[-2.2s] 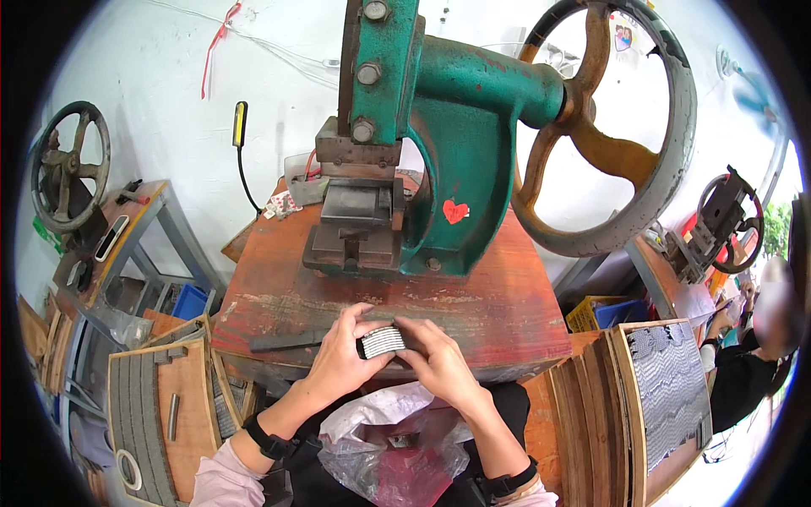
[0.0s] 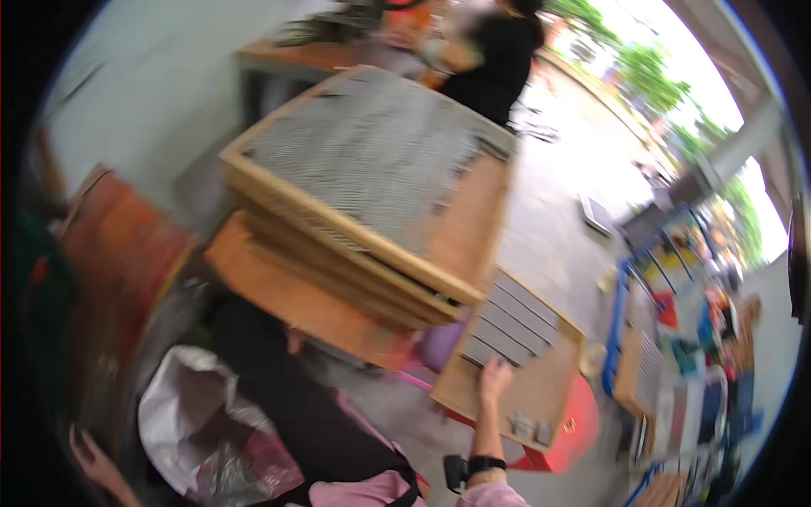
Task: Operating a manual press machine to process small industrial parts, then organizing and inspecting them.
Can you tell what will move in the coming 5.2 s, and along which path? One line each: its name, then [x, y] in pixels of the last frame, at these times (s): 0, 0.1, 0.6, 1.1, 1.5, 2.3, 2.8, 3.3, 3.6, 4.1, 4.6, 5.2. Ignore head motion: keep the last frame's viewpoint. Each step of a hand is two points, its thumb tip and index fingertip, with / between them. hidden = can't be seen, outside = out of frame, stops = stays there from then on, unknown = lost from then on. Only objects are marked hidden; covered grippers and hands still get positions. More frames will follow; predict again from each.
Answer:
stack of small ribbed metal strips: hidden hidden hidden hidden hidden hidden hidden hidden outside hidden [108, 403] hidden
right hand: [493, 357]/[497, 364] [493, 353]/[494, 361] [229, 462]/[210, 442] outside [199, 475]/[186, 475] [191, 464]/[179, 463] [192, 464]/[180, 462] [193, 455]/[182, 455] [205, 451]/[192, 451] [186, 421]/[173, 417] [125, 411]/[87, 365] unknown

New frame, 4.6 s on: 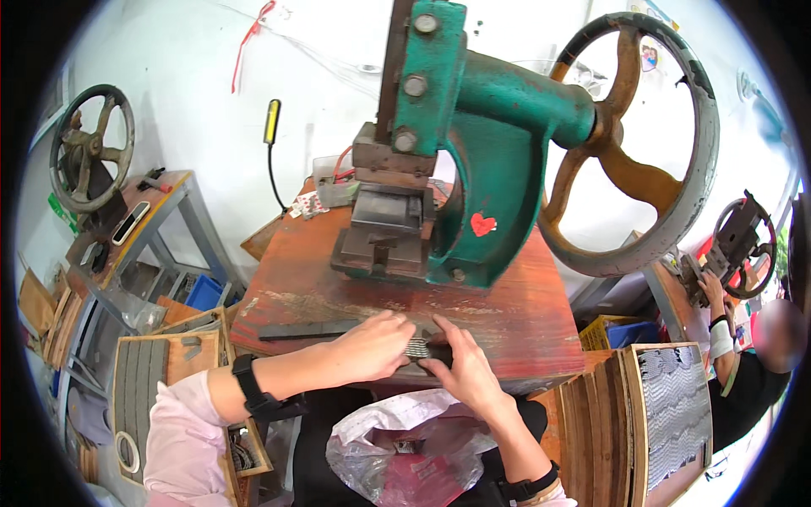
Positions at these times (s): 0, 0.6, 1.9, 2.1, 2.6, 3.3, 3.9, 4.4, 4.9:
black flat metal bar: [310, 331] hidden [380, 205] [383, 206] [382, 205] [377, 208] [369, 208] [368, 203] [373, 200]
stack of small ribbed metal strips: [417, 347] [395, 270] [394, 193] stops
left hand: [401, 360]/[410, 333] [383, 290]/[354, 222] [363, 216]/[352, 199] [367, 207]/[351, 190] [373, 215]/[360, 197] [379, 214]/[342, 197] [385, 210]/[386, 212] stops
right hand: [417, 367]/[435, 312] [409, 291]/[439, 235] [452, 322]/[462, 306] [452, 320]/[457, 311] [453, 321]/[453, 315] [684, 120]/[704, 102] [649, 220]/[675, 220] [681, 173]/[682, 176] unknown

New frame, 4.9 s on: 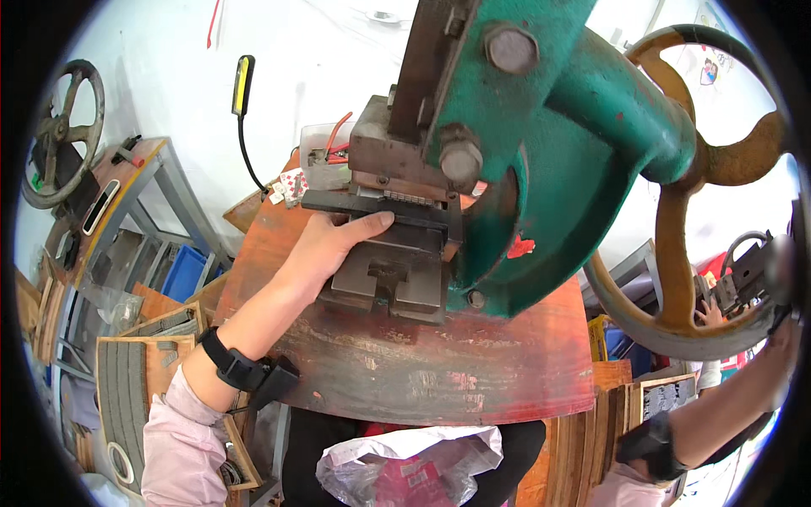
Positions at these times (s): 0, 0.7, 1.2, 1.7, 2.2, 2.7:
black flat metal bar: [378, 209] [381, 208] [331, 343] [346, 336] stops
large spoked press handwheel: [693, 182] [697, 181] [700, 181] [699, 182] [711, 197] [711, 197]
stack of small ribbed metal strips: [405, 198] [405, 198] [405, 198] [406, 202] [325, 352] [375, 480]
left hand: [388, 219]/[386, 211] [370, 202]/[292, 169] [317, 335]/[310, 294] [401, 216]/[392, 184] [341, 347]/[311, 325] [383, 468]/[362, 472]

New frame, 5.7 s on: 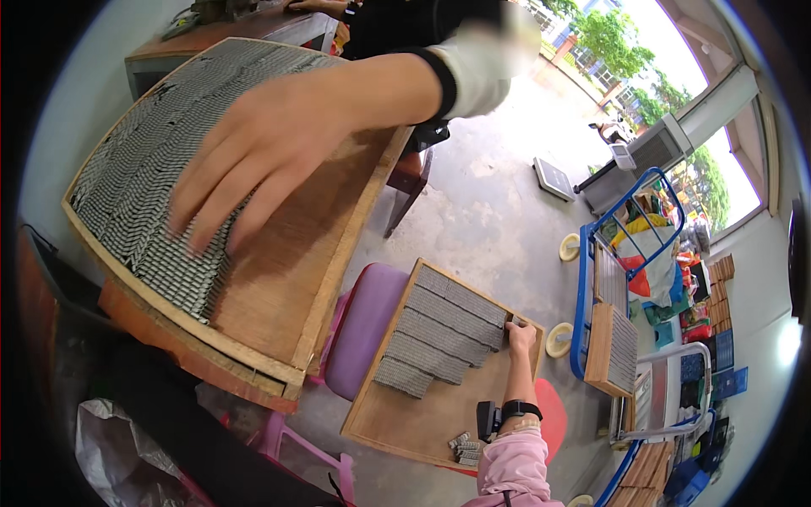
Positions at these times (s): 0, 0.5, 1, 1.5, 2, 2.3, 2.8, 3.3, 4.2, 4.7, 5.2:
right hand: [508, 322]/[514, 323] [510, 322]/[516, 317] [380, 401]/[368, 372] unknown

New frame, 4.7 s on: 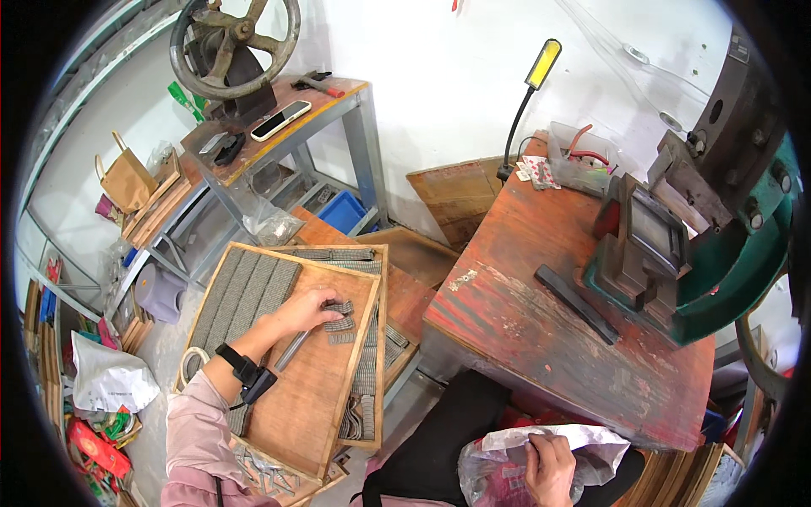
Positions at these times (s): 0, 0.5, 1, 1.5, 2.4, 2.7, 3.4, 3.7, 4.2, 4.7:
black flat metal bar: [575, 303] [575, 303] [575, 303] [575, 303] [575, 303] [575, 303] [575, 303] [576, 313] [641, 231] [639, 229]
stack of small ribbed metal strips: [338, 312] [339, 318] [329, 299] [625, 387] [617, 379] [607, 376] [651, 223] [654, 223] [666, 222] [666, 222]
left hand: [342, 321]/[341, 302] [334, 338]/[340, 303] [335, 312]/[341, 294] [594, 387]/[633, 350] [586, 395]/[625, 336] [581, 390]/[614, 336] [616, 217]/[621, 151] [555, 311]/[570, 285] [624, 230]/[617, 205] [634, 233]/[621, 198]
right hand: [535, 446]/[538, 436] [533, 457]/[538, 448] [554, 454]/[561, 446] [604, 397]/[643, 350] [633, 378]/[643, 340] [591, 396]/[616, 351] [651, 237]/[684, 216] [653, 239]/[686, 218] [671, 329]/[705, 297] [707, 385]/[733, 357]

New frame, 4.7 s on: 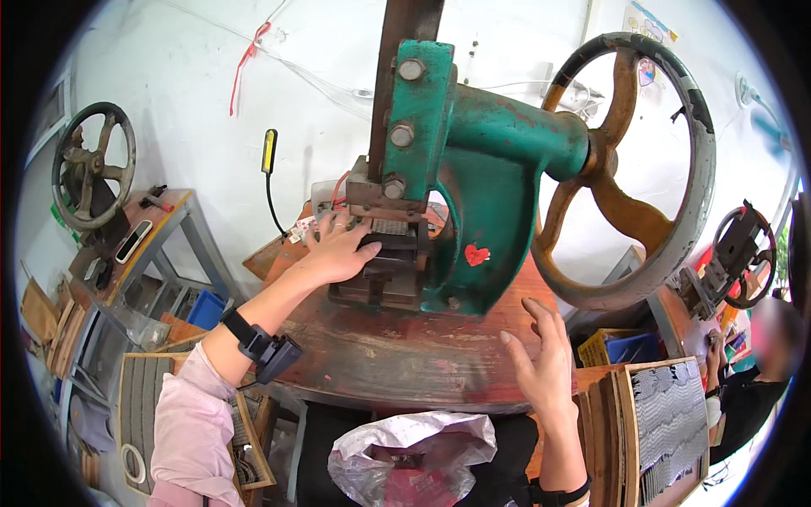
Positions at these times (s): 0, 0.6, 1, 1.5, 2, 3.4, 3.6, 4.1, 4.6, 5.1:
black flat metal bar: [383, 242] [385, 242] [386, 244] [364, 241] [365, 242] [371, 243] [374, 238] [343, 334] stops
stack of small ribbed metal strips: [390, 227] [390, 227] [390, 227] [390, 227] [390, 227] [390, 227] [390, 227] [390, 227] [389, 231] [320, 336]
left hand: [378, 248]/[368, 223] [380, 247]/[369, 222] [386, 246]/[377, 222] [379, 244]/[376, 245] [381, 244]/[378, 246] [360, 240]/[321, 226] [367, 251]/[335, 227] [352, 297]/[337, 255] [394, 249]/[384, 221] [340, 352]/[314, 323]
right hand: [509, 338]/[530, 300] [561, 320]/[574, 283] [693, 147]/[717, 112] [668, 88]/[688, 119] [715, 114]/[722, 141] [672, 68]/[692, 97] [667, 62]/[687, 88] [652, 66]/[674, 94] [656, 66]/[676, 84] [374, 371]/[383, 343]

